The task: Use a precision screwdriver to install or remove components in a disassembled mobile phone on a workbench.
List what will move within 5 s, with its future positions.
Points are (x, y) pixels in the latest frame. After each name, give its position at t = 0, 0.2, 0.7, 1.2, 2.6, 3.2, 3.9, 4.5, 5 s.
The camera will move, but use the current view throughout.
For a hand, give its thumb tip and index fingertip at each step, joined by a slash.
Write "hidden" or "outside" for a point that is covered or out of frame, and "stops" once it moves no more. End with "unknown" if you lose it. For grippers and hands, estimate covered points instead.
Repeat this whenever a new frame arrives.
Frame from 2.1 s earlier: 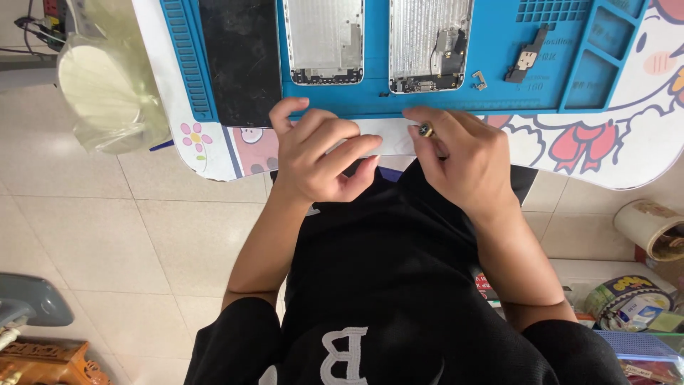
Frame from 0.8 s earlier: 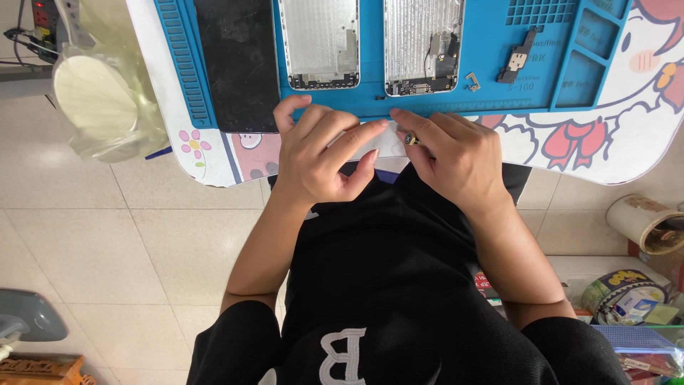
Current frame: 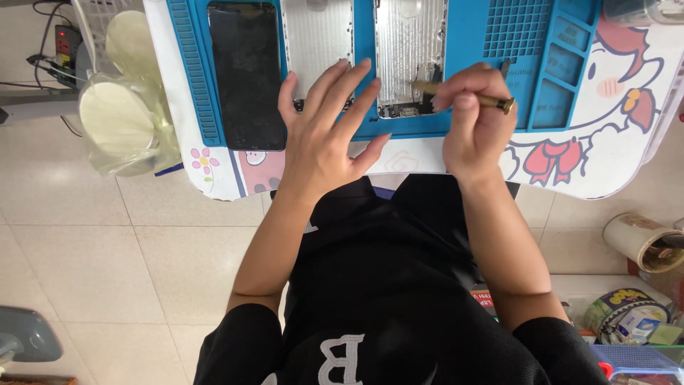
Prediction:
gold precision screwdriver: (462, 95) (443, 116) (432, 118) (409, 131) hidden hidden hidden hidden hidden
left hand: (383, 137)/(377, 91) (393, 138)/(383, 92) (397, 138)/(387, 97) (392, 143)/(388, 97) (392, 138)/(374, 120) (393, 135)/(387, 99) (391, 138)/(379, 109) stops
right hand: (461, 92)/(449, 91) (436, 115)/(427, 110) (414, 120)/(417, 111) (384, 132)/(391, 105) (366, 113)/(389, 103) (389, 107)/(412, 93) (384, 115)/(399, 104) (373, 121)/(385, 109) (396, 117)/(379, 105)

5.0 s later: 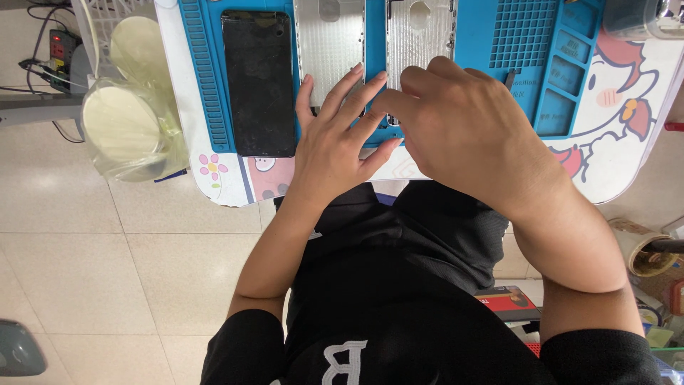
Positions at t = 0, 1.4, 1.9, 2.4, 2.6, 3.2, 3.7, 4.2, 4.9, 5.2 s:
gold precision screwdriver: hidden (451, 121) (445, 133) (449, 134) (453, 136) (451, 142) (493, 132) (489, 131) (495, 136) (501, 130)
left hand: (399, 142)/(387, 116) (399, 143)/(393, 100) (400, 142)/(393, 101) (399, 140)/(392, 99) (400, 141)/(392, 104) (394, 137)/(386, 136) (398, 144)/(389, 141) (398, 143)/(395, 135) (400, 150)/(401, 97) (401, 151)/(402, 105)
right hand: (408, 121)/(391, 110) (446, 121)/(445, 117) (444, 125)/(457, 129) (448, 122)/(461, 131) (453, 123)/(465, 131) (445, 134)/(458, 140) (520, 123)/(515, 131) (510, 122)/(506, 133) (522, 140)/(500, 130) (530, 137)/(499, 122)

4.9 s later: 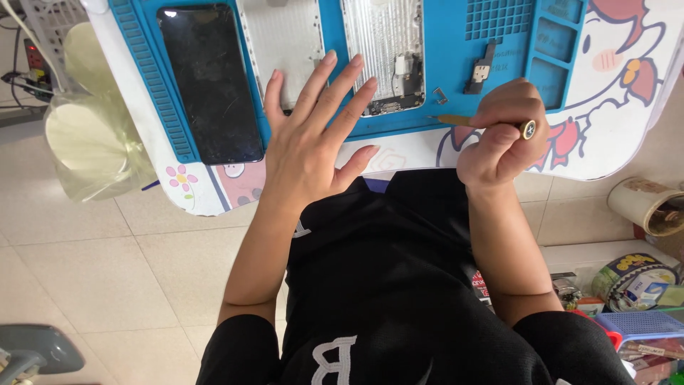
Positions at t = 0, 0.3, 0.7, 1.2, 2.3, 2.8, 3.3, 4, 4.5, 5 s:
gold precision screwdriver: (479, 123) (485, 117) (484, 113) (480, 114) (458, 114) hidden hidden hidden hidden (464, 99)
left hand: (378, 145)/(373, 86) (379, 146)/(376, 95) (390, 137)/(386, 80) (394, 134)/(391, 82) (389, 131)/(385, 81) (390, 137)/(382, 85) (387, 137)/(381, 90) stops
right hand: (507, 129)/(485, 115) (516, 125)/(484, 106) (505, 121)/(479, 106) (500, 123)/(479, 107) (436, 110)/(450, 104) (412, 110)/(454, 109) (428, 102)/(433, 101) (422, 119)/(436, 69) (437, 100)/(458, 70) (440, 106)/(447, 75)

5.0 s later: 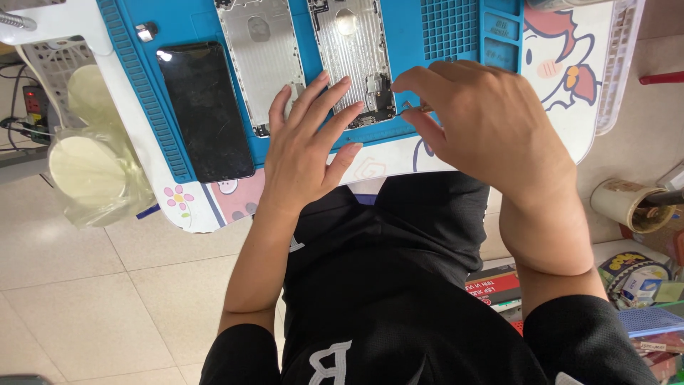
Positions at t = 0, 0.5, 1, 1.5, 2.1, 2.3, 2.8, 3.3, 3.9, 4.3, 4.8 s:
gold precision screwdriver: (424, 108) (444, 126) (428, 134) (425, 133) (426, 133) (434, 133) (438, 130) (454, 112) (434, 106) stops
left hand: (363, 146)/(360, 110) (365, 147)/(361, 113) (367, 156)/(367, 119) (369, 160)/(370, 134) (371, 158)/(372, 137) (371, 159)/(372, 138) (371, 163)/(373, 135) (369, 146)/(365, 99) (370, 143)/(365, 105) stops
right hand: (405, 115)/(407, 89) (427, 123)/(432, 114) (425, 130)/(424, 126) (420, 125)/(425, 130) (420, 125)/(425, 132) (435, 118)/(434, 130) (444, 118)/(443, 127) (466, 106)/(457, 102) (429, 98)/(426, 102) (423, 98)/(424, 103) (422, 100)/(423, 106)

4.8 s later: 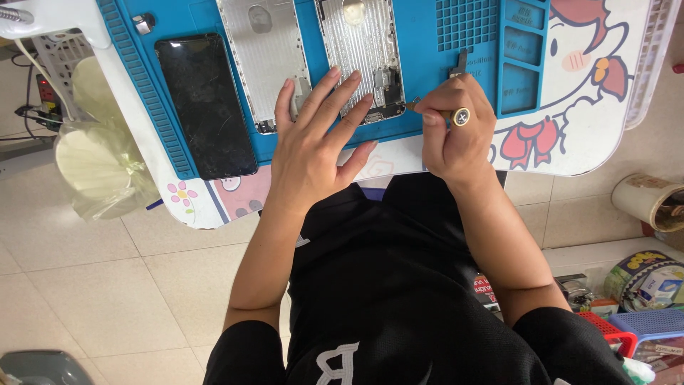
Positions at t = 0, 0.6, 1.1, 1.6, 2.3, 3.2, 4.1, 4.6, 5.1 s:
gold precision screwdriver: (440, 112) (427, 102) hidden hidden hidden (427, 105) (437, 133) stops
left hand: (376, 144)/(371, 105) (375, 144)/(371, 102) (375, 147)/(369, 106) (375, 145)/(371, 107) (374, 145)/(369, 107) (373, 146)/(369, 111) (370, 159)/(375, 129) (372, 159)/(378, 135) (374, 161)/(381, 141)
right hand: (430, 101)/(432, 106) (401, 105)/(414, 96) (402, 102)/(438, 106) (403, 111)/(390, 83) (397, 109)/(408, 75) (415, 108)/(408, 86) (433, 127)/(436, 124) (428, 125)/(434, 123) (426, 125)/(432, 123)

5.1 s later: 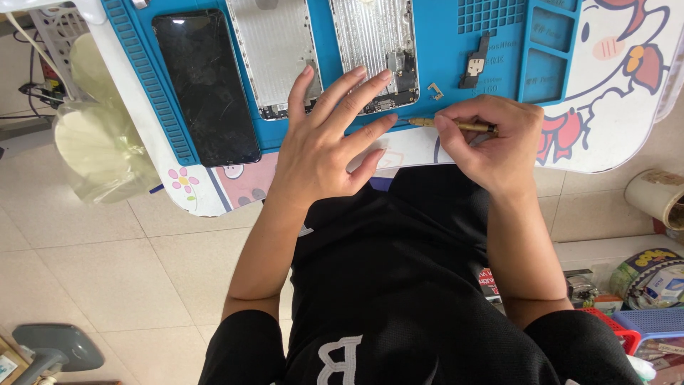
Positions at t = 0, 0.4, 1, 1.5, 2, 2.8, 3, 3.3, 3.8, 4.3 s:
gold precision screwdriver: (450, 125) (466, 127) (477, 122) (486, 107) (498, 98) (463, 102) (452, 105) (451, 108) (491, 95) (524, 75)
left hand: (385, 154)/(393, 132) (383, 155)/(392, 132) (378, 157)/(391, 134) (365, 135)/(370, 97) (364, 128)/(366, 94) (373, 136)/(379, 97) (371, 136)/(377, 105) (371, 136)/(377, 108) (370, 135)/(376, 107) (375, 128)/(381, 96)
right hand: (442, 117)/(448, 115) (460, 117)/(465, 121) (476, 112)/(477, 121) (489, 103)/(488, 108) (498, 98)/(505, 88) (466, 94)/(469, 91) (452, 95)/(454, 95) (454, 97)/(455, 101) (501, 93)/(498, 92) (517, 92)/(519, 88)

